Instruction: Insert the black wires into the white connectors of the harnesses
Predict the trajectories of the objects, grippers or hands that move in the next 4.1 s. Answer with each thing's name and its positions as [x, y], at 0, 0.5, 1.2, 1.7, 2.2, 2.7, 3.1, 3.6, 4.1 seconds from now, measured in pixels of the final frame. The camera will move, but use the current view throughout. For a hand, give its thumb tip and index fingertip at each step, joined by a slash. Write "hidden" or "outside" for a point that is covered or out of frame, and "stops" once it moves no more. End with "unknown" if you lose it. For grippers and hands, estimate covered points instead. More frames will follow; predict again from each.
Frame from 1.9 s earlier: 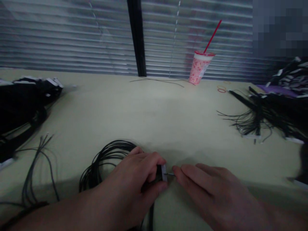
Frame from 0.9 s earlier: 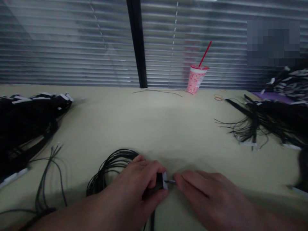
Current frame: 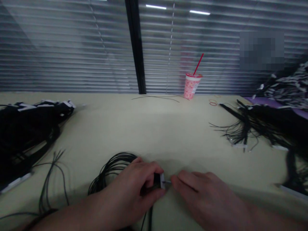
black wire harness with white connectors: [123, 163] [129, 165] [127, 166] [127, 164] [126, 163] stops
slim metal blade tool: [196, 189] [203, 188] [205, 195] [204, 193] [201, 180] [196, 184] [198, 185] [201, 187] [211, 200]
left hand: [158, 189]/[165, 181] [161, 199]/[164, 197] [167, 198]/[169, 196] [167, 197]/[169, 193] [157, 198]/[164, 189] [160, 199]/[162, 196] [160, 200]/[162, 196] [161, 202]/[164, 196] [165, 200]/[166, 197]
right hand: [189, 194]/[174, 189] [178, 199]/[178, 199] [181, 201]/[177, 202] [177, 201]/[172, 199] [185, 187]/[176, 182] [190, 195]/[177, 192] [187, 196]/[179, 194] [190, 195]/[184, 200] [186, 200]/[176, 193]

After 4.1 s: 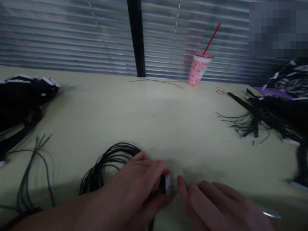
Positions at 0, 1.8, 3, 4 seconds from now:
slim metal blade tool: [224, 200] [206, 185] [209, 185] [214, 194]
left hand: [166, 194]/[167, 191] [159, 193]/[165, 185] [161, 197]/[164, 188] [166, 193]/[166, 190]
right hand: [194, 199]/[180, 187] [181, 186]/[179, 185] [192, 195]/[181, 194] [194, 199]/[184, 201]

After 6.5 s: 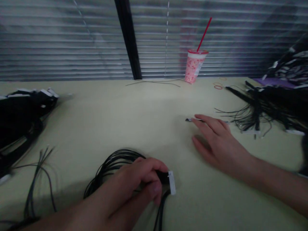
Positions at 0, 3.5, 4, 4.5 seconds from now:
slim metal blade tool: [208, 121] [186, 193] [188, 193] [190, 191]
right hand: [196, 139]/[192, 123] [180, 207]/[174, 206] [183, 209]/[178, 206] [185, 199]/[177, 196]

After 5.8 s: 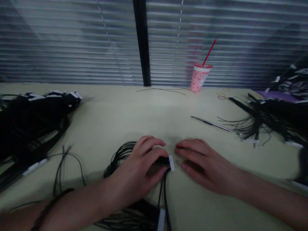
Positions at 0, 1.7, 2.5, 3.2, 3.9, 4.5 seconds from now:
black wire harness with white connectors: [140, 176] hidden [169, 51] [138, 63] [156, 62] [153, 54]

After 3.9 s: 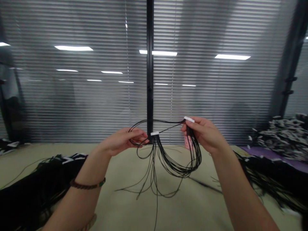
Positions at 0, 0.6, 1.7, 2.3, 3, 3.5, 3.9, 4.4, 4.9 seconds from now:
black wire harness with white connectors: [160, 151] [159, 148] [165, 140] [165, 149] [166, 163] [162, 158] [158, 161] [161, 160] [153, 151]
left hand: [144, 132]/[147, 135] [152, 140]/[158, 135] [151, 132]/[154, 122] [161, 141]/[160, 137] [169, 153]/[164, 153] [164, 142]/[163, 146] [163, 145]/[164, 147] [165, 143]/[165, 151] [156, 135]/[156, 141]
right hand: [186, 120]/[183, 124] [183, 123]/[181, 121] [202, 114]/[204, 115] [182, 121]/[183, 125] [169, 138]/[169, 141] [171, 139]/[167, 141] [167, 140]/[162, 133] [166, 145]/[162, 141] [177, 151]/[168, 138]

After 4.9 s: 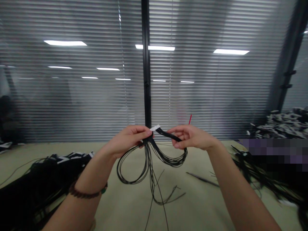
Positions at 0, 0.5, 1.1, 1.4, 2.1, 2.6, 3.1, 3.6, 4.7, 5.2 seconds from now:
left hand: [154, 132]/[154, 138] [156, 133]/[157, 139] [157, 132]/[156, 137] [157, 134]/[157, 136] [150, 128]/[150, 132] [152, 129]/[152, 133] [151, 127]/[152, 131] [150, 125]/[150, 127] [152, 130]/[155, 132] [151, 132]/[153, 133]
right hand: [176, 148]/[166, 135] [167, 141]/[168, 145] [161, 155]/[162, 152] [169, 156]/[166, 155] [168, 162]/[167, 167] [169, 145]/[169, 153] [170, 156]/[170, 151] [163, 144]/[164, 148] [169, 152]/[173, 154] [174, 162]/[173, 161]

